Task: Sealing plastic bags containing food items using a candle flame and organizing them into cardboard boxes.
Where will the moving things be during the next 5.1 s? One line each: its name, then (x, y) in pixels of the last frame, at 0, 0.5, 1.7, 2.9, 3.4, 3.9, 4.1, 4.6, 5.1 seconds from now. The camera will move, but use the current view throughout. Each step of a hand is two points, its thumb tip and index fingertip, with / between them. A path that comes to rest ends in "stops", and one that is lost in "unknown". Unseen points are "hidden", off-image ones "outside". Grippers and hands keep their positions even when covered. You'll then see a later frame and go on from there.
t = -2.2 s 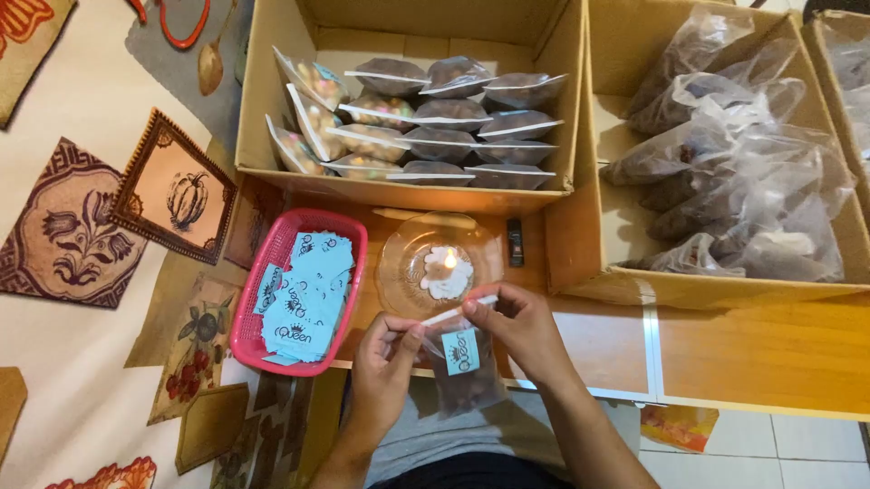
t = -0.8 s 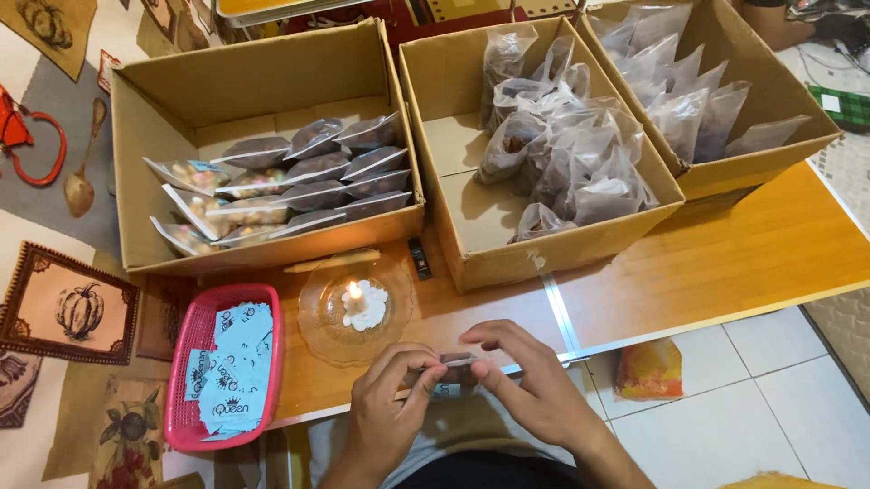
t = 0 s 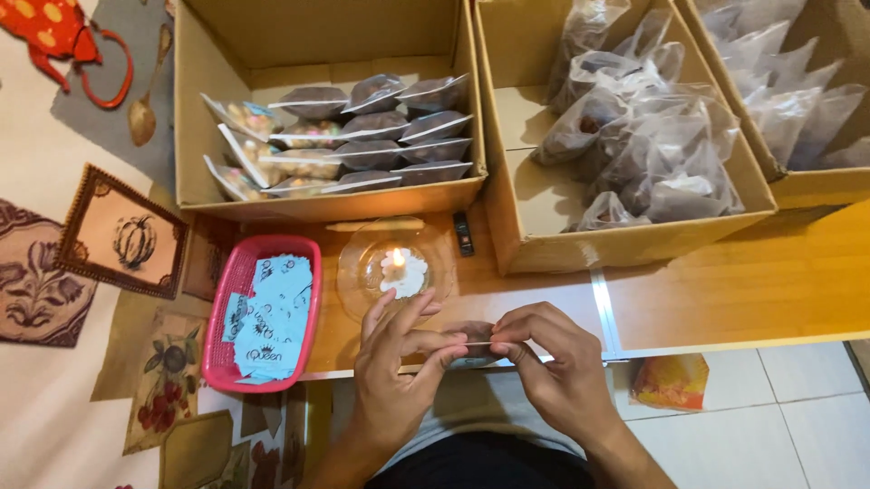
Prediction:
labeled plastic bag of brown snacks: (470, 346) (451, 348) (528, 350) (414, 342) (375, 310) (380, 307) (387, 305) (404, 308) (400, 307)
left hand: (462, 344)/(432, 293) (417, 346)/(396, 326) (512, 343)/(520, 334) (396, 339)/(367, 302) (377, 309)/(350, 268) (382, 302)/(358, 262) (388, 301)/(365, 261) (406, 303)/(381, 260) (403, 305)/(378, 260)
right hand: (496, 339)/(495, 346) (490, 337)/(489, 344) (523, 360)/(523, 325) (438, 291)/(442, 299) (403, 264)/(404, 272) (412, 261)/(413, 264) (419, 261)/(418, 266) (439, 265)/(439, 269) (434, 265)/(434, 269)

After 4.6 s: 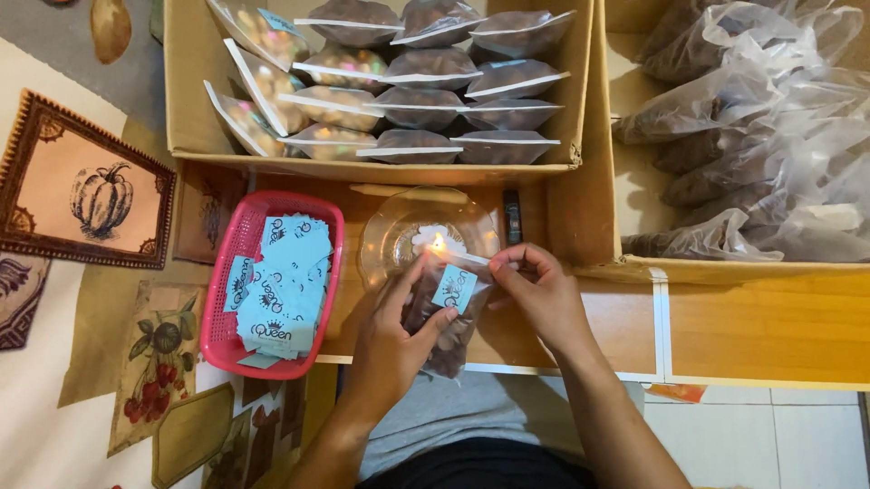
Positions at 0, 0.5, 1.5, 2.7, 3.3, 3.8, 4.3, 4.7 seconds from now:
labeled plastic bag of brown snacks: (447, 312) (443, 311) (429, 337) (477, 400) (471, 389) (451, 404) (477, 463) (421, 376)
left hand: (453, 311)/(425, 250) (449, 313)/(422, 251) (418, 319)/(423, 301) (487, 402)/(426, 300) (441, 396)/(364, 302) (400, 378)/(375, 327) (507, 385)/(511, 317) (366, 292)/(390, 280)
right hand: (493, 263)/(492, 268) (487, 263)/(486, 267) (467, 307)/(467, 316) (504, 400)/(503, 398) (520, 383)/(519, 396) (511, 447)/(532, 424) (490, 454)/(476, 459) (457, 353)/(461, 345)

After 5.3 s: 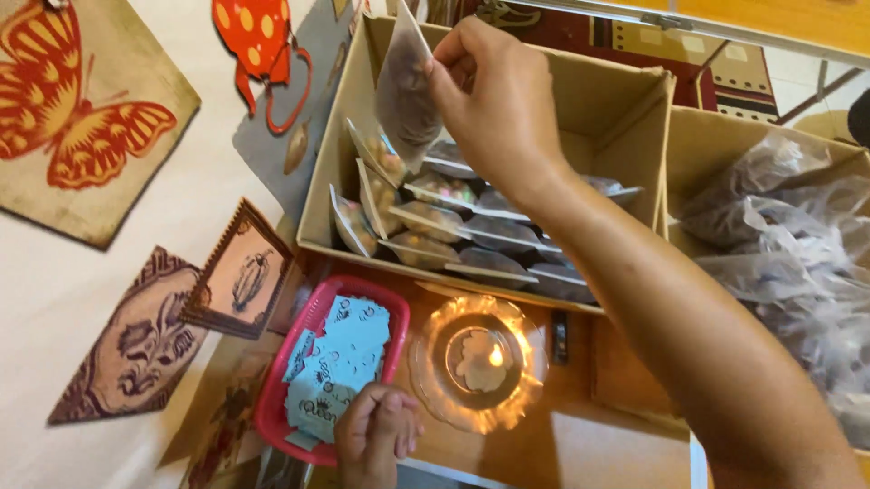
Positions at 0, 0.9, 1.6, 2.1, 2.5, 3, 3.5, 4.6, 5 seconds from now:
labeled plastic bag of brown snacks: (406, 92) (381, 98) (393, 118) stops
clear plastic bag of brown snacks: (750, 391) (750, 391) (750, 391) (750, 391) (750, 391) (762, 397) (834, 477) outside (598, 479)
left hand: (396, 400)/(415, 416) (373, 380)/(393, 397) (386, 405)/(420, 446) (610, 463)/(639, 468) (836, 458)/(869, 439) outside/(865, 450) outside outside outside/(704, 447)
right hand: (433, 66)/(441, 78) (403, 103)/(406, 110) (413, 169)/(455, 192) (746, 456)/(732, 441) outside outside outside outside outside

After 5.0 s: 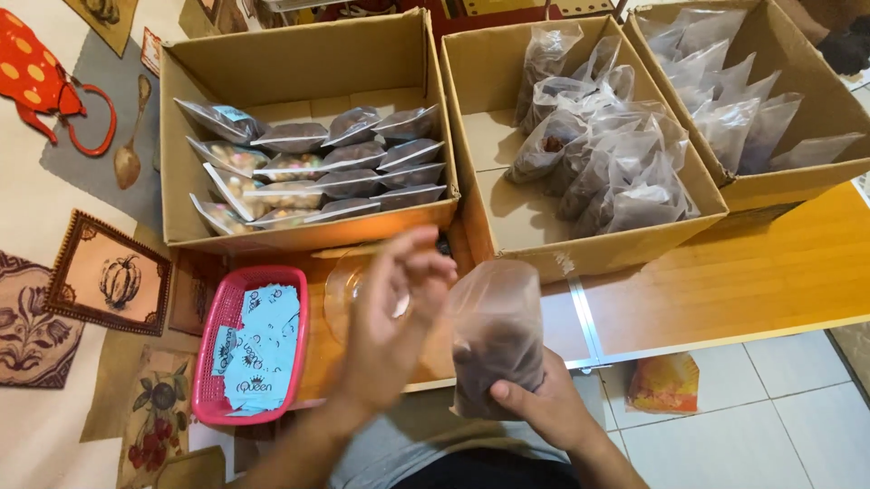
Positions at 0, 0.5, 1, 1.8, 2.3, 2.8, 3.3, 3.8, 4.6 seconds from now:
clear plastic bag of brown snacks: (496, 342) (478, 338) (476, 363) (462, 390) (464, 408) (466, 410) (457, 399) (469, 413) (461, 345)
left hand: (441, 287)/(435, 233) (499, 378)/(492, 335) (493, 398)/(492, 354) (464, 401)/(464, 382) (480, 412)/(485, 385) (459, 375)/(471, 380) (488, 402)/(479, 370) (502, 411)/(498, 380) (418, 357)/(431, 332)
right hand: (495, 384)/(492, 359) (495, 382)/(472, 347) (462, 377)/(472, 346) (456, 334)/(456, 335) (456, 335)/(455, 338) (462, 342)/(462, 343) (450, 362)/(449, 361) (450, 361)/(448, 362) (530, 305)/(524, 301)

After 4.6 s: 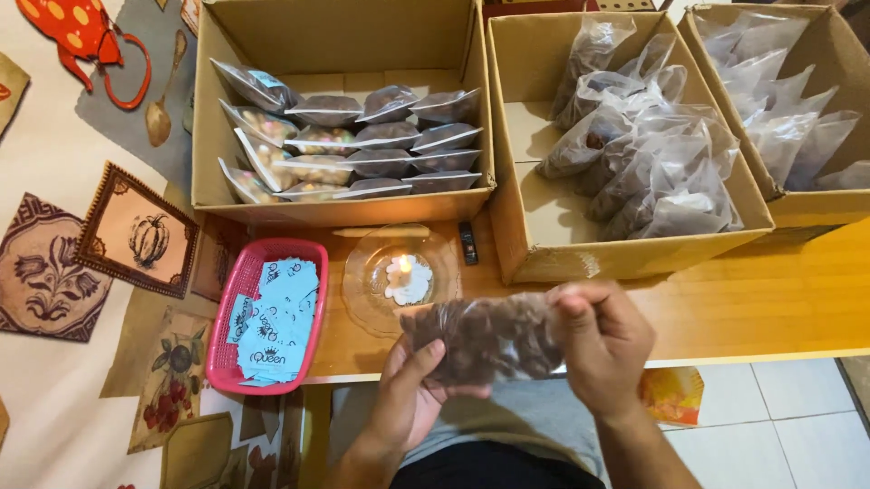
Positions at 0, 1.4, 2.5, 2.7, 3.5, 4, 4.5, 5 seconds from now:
clear plastic bag of brown snacks: (483, 340) (473, 356) (490, 340) (500, 343) (482, 351) (461, 366) (432, 400) (432, 386)
left hand: (442, 348)/(456, 323) (435, 344)/(442, 355) (444, 377)/(457, 366) (434, 377)/(454, 379) (408, 373)/(409, 325) (469, 413)/(478, 345) (419, 435)/(445, 371) (435, 422)/(442, 368)
right hand: (568, 306)/(558, 302) (555, 312)/(546, 309) (589, 286)/(579, 289) (594, 279)/(588, 281) (534, 292)/(531, 292) (486, 382)/(510, 341) (489, 413)/(452, 386) (470, 333)/(480, 330)

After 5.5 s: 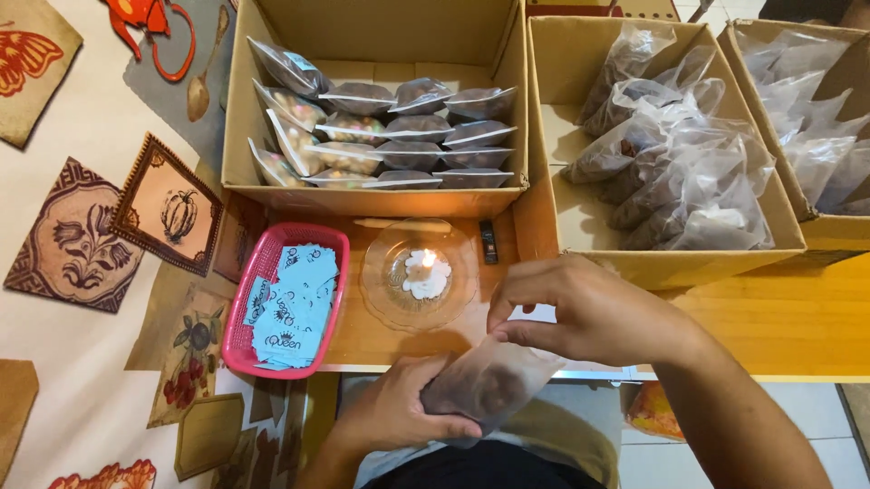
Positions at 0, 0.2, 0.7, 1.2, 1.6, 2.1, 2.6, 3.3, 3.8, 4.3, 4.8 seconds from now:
clear plastic bag of brown snacks: (491, 382) (484, 376) (452, 357) (398, 373) (283, 369) (281, 354) (251, 356) (284, 352) (379, 360) (467, 355) (485, 354)
light blue paper label: hidden hidden hidden hidden hidden hidden hidden hidden (409, 298) (496, 367) (498, 355)
left hand: (483, 432)/(461, 391) (467, 434)/(463, 372) (460, 403)/(449, 348) (402, 433)/(398, 362) (308, 411)/(295, 381) (303, 395)/(294, 366) (282, 393)/(274, 370) (307, 392)/(301, 360) (388, 406)/(371, 352) (477, 410)/(468, 342) (499, 396)/(489, 332)
right hand: (493, 336)/(493, 337) (497, 302)/(481, 300) (508, 366)/(496, 341) (426, 349)/(420, 349) (320, 298)/(289, 289) (285, 318)/(275, 298) (289, 289)/(267, 279) (293, 294)/(287, 286) (436, 290)/(429, 287) (514, 362)/(514, 370) (509, 364)/(543, 346)

